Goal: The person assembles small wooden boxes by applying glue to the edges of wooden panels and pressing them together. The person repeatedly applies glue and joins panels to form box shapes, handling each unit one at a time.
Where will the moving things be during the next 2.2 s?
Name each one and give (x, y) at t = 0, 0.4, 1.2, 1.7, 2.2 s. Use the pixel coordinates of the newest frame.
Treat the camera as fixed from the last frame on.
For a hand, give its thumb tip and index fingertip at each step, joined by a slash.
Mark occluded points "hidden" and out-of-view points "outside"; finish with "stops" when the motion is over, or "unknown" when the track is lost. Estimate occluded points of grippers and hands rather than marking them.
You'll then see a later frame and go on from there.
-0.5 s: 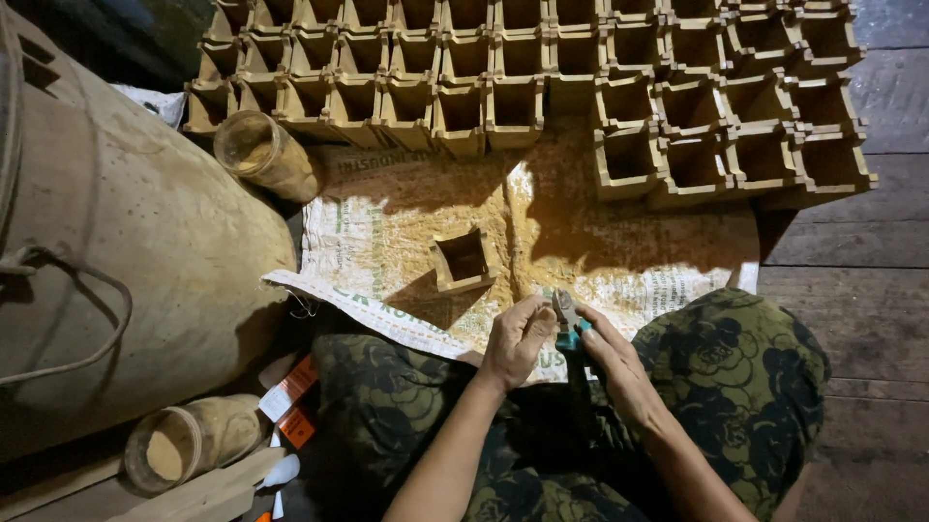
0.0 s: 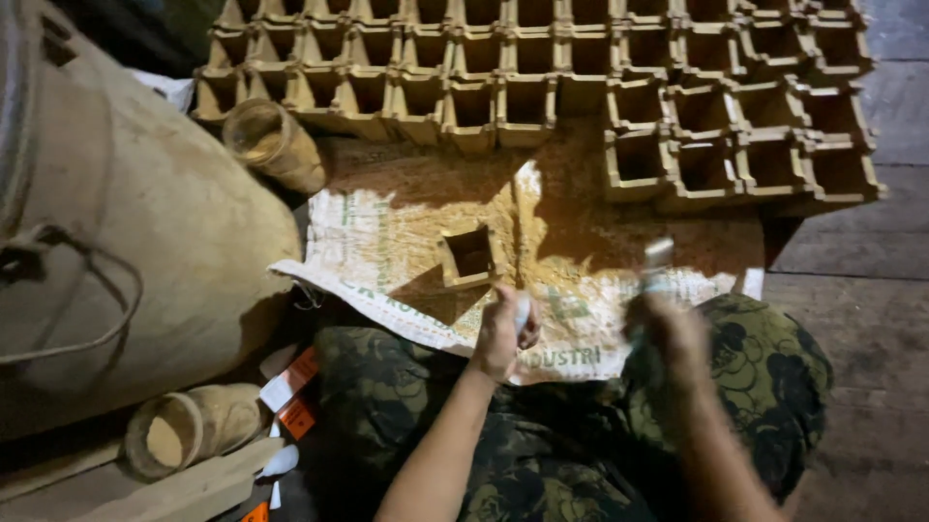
teal-handled cutting pliers: (653, 283) (748, 237) (819, 289) stops
small white glue bottle: (521, 312) (494, 279) (700, 179) outside outside
left hand: (497, 278)/(536, 328) (491, 252)/(508, 263) (562, 224)/(552, 218) (526, 344)/(518, 344) (500, 316)/(502, 312)
right hand: (643, 311)/(618, 322) (763, 238)/(768, 235) (692, 197)/(699, 170) outside outside

